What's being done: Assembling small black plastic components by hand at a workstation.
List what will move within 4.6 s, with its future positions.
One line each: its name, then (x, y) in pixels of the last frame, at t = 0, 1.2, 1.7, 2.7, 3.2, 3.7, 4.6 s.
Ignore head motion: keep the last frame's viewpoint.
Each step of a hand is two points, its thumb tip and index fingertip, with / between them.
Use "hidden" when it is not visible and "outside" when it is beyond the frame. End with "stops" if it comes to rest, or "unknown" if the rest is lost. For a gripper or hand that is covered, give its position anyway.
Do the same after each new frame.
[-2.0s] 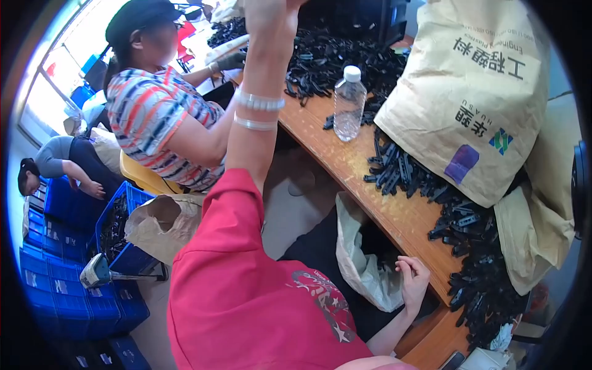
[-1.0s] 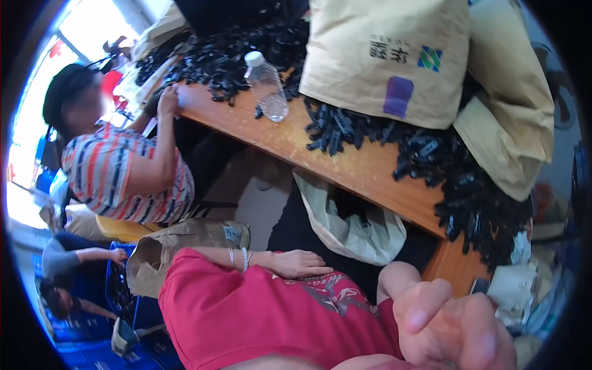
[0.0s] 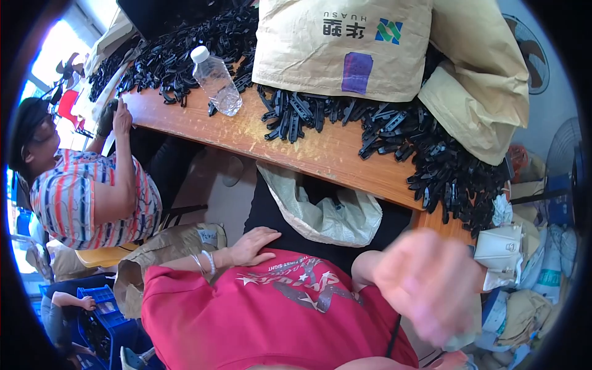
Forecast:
left hand: (273, 257)/(279, 234) (274, 251)/(286, 236) (274, 251)/(285, 237) (375, 333)/(384, 321) (417, 369)/(417, 352) outside (279, 102)/(274, 98)
right hand: (439, 342)/(418, 335) outside outside/(215, 368) (314, 276)/(296, 278) (317, 259)/(309, 257) (288, 261)/(289, 260) (473, 363)/(500, 346)

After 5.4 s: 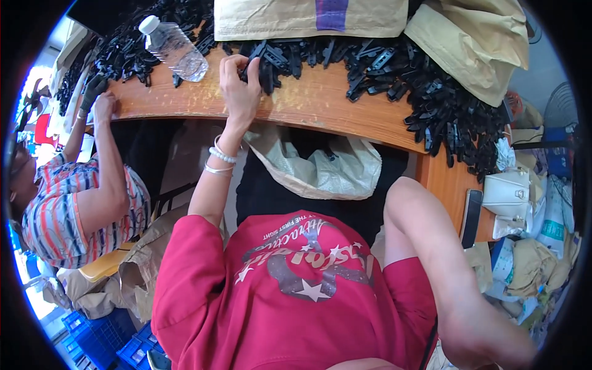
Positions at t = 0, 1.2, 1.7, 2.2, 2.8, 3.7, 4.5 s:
long black plastic part: (243, 74) (336, 112) (347, 118) (330, 128) hidden hidden hidden
short black plastic part: hidden (360, 119) (350, 128) (337, 133) hidden hidden hidden
left hand: (259, 60)/(249, 62) (334, 103)/(345, 110) (349, 139)/(347, 119) (344, 131)/(343, 121) (353, 75)/(356, 66) (350, 110)/(348, 108) (346, 152)/(345, 141)

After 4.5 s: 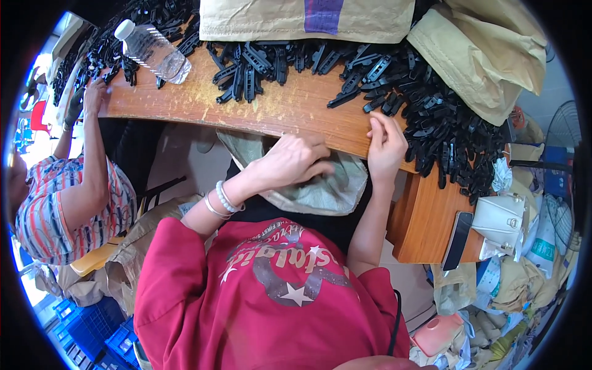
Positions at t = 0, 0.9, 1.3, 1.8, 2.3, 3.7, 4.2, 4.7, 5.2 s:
long black plastic part: (343, 98) (337, 102) (340, 121) (329, 140) (301, 161) hidden hidden hidden hidden
short black plastic part: (373, 105) (352, 128) (336, 131) (330, 148) (305, 166) hidden hidden hidden hidden
long black plastic part: hidden hidden hidden hidden hidden (318, 111) (296, 119) (329, 135) (331, 134)
short black plastic part: hidden hidden hidden hidden hidden (354, 120) (359, 130) (332, 149) (328, 144)
left hand: (326, 165)/(326, 153) (334, 104)/(336, 105) (334, 120)/(337, 130) (325, 155)/(330, 137) (311, 173)/(302, 153) (311, 124)/(310, 112) (304, 124)/(298, 104) (319, 123)/(334, 123) (325, 155)/(332, 130)
right hand: (372, 123)/(370, 115) (353, 134)/(359, 126) (344, 139)/(348, 132) (335, 153)/(345, 134) (368, 115)/(369, 108) (362, 125)/(363, 119) (361, 140)/(363, 130) (341, 152)/(339, 142) (335, 149)/(340, 143)

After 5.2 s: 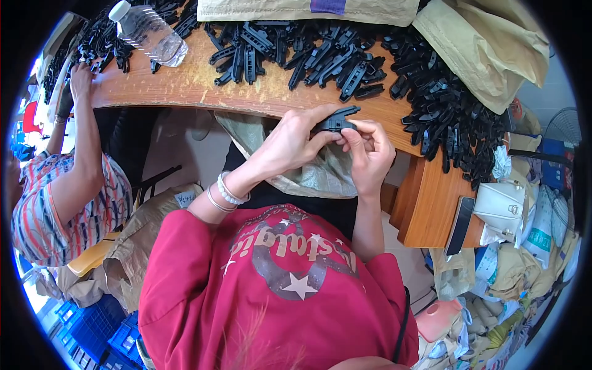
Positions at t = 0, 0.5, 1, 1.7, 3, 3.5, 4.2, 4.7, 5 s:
long black plastic part: (339, 115) (321, 127) hidden hidden hidden hidden hidden hidden hidden
short black plastic part: (337, 126) (326, 134) hidden hidden hidden hidden hidden hidden hidden
long black plastic part: (353, 80) (353, 80) (357, 82) (368, 99) hidden hidden hidden hidden hidden
short black plastic part: (369, 92) (369, 92) (374, 100) (365, 117) hidden hidden hidden hidden hidden
long black plastic part: hidden hidden hidden hidden hidden (325, 85) (351, 103) (340, 118) (308, 86)
short black plastic part: hidden hidden hidden (392, 110) (376, 110) (372, 107) (352, 112) (343, 124) (314, 88)
left hand: (333, 137)/(340, 111) (329, 135)/(331, 116) (342, 86)/(361, 75) (357, 102)/(359, 97) (332, 92)/(332, 85) (335, 81)/(330, 81) (348, 122)/(353, 103) (348, 133)/(351, 116) (320, 41)/(324, 67)
right hand: (344, 131)/(349, 125) (341, 130)/(345, 122) (372, 105)/(379, 96) (367, 126)/(370, 118) (378, 118)/(380, 104) (371, 116)/(378, 103) (358, 120)/(368, 106) (358, 126)/(367, 115) (376, 89)/(384, 75)

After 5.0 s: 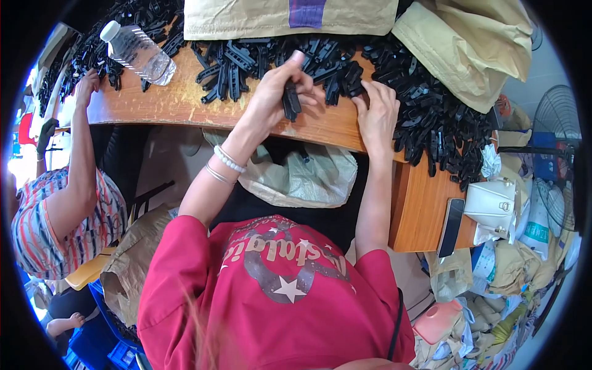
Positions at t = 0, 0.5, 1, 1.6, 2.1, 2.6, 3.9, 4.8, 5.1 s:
long black plastic part: (290, 100) (286, 127) (282, 154) hidden hidden hidden hidden hidden hidden
short black plastic part: (294, 102) (289, 128) (285, 155) hidden hidden hidden hidden hidden hidden
long black plastic part: hidden (321, 68) (318, 117) (324, 118) (323, 136) hidden hidden hidden hidden
short black plastic part: (357, 89) (357, 103) (334, 112) (330, 134) (323, 142) hidden hidden hidden hidden
long black plastic part: hidden hidden hidden hidden hidden hidden (333, 110) (284, 119) (284, 127)
short black plastic part: hidden hidden hidden hidden hidden (364, 93) (336, 122) (287, 122) (286, 130)
left hand: (300, 55)/(304, 80) (321, 76)/(317, 68) (320, 108)/(322, 106) (324, 130)/(323, 120) (319, 151)/(321, 130) (309, 147)/(308, 137) (337, 134)/(335, 104) (280, 76)/(285, 114) (303, 61)/(308, 48)
right hand: (358, 98)/(366, 84) (358, 109)/(362, 96) (331, 116)/(334, 101) (334, 142)/(335, 129) (330, 148)/(337, 132) (361, 96)/(364, 87) (344, 127)/(345, 117) (341, 106)/(348, 96) (334, 97)/(342, 90)

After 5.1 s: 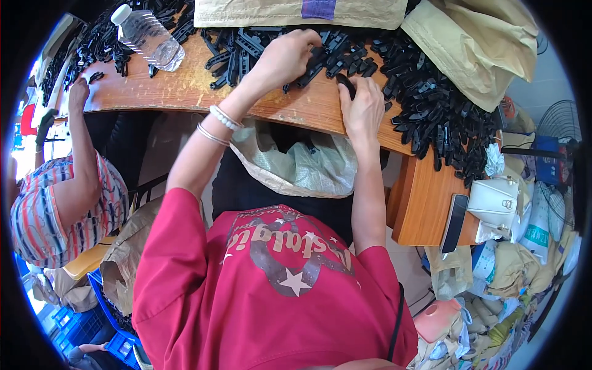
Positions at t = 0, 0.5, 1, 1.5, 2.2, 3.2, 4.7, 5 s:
long black plastic part: (294, 115) (292, 128) (290, 142) (281, 142) hidden hidden hidden hidden
short black plastic part: (296, 118) (295, 132) (293, 146) (284, 145) hidden hidden hidden hidden
long black plastic part: (314, 48) (307, 44) (333, 102) (322, 89) (337, 113) hidden hidden hidden
short black plastic part: (346, 85) (367, 100) (335, 125) (338, 125) (335, 123) hidden hidden hidden
long black plastic part: hidden hidden (294, 76) (294, 76) (294, 76) (298, 89) (313, 117) (275, 92)
short black plastic part: hidden hidden (382, 109) (382, 109) (382, 109) (368, 109) (320, 125) (277, 98)
left hand: (315, 52)/(320, 39) (305, 55)/(297, 52) (324, 118)/(335, 109) (322, 104)/(327, 97) (329, 133)/(333, 109) (290, 87)/(300, 79) (326, 126)/(327, 113) (292, 59)/(290, 84)
right hand: (344, 90)/(352, 83) (365, 107)/(365, 93) (347, 127)/(344, 114) (349, 129)/(350, 121) (344, 127)/(354, 116) (366, 110)/(376, 102) (346, 117)/(348, 108) (389, 96)/(392, 86)

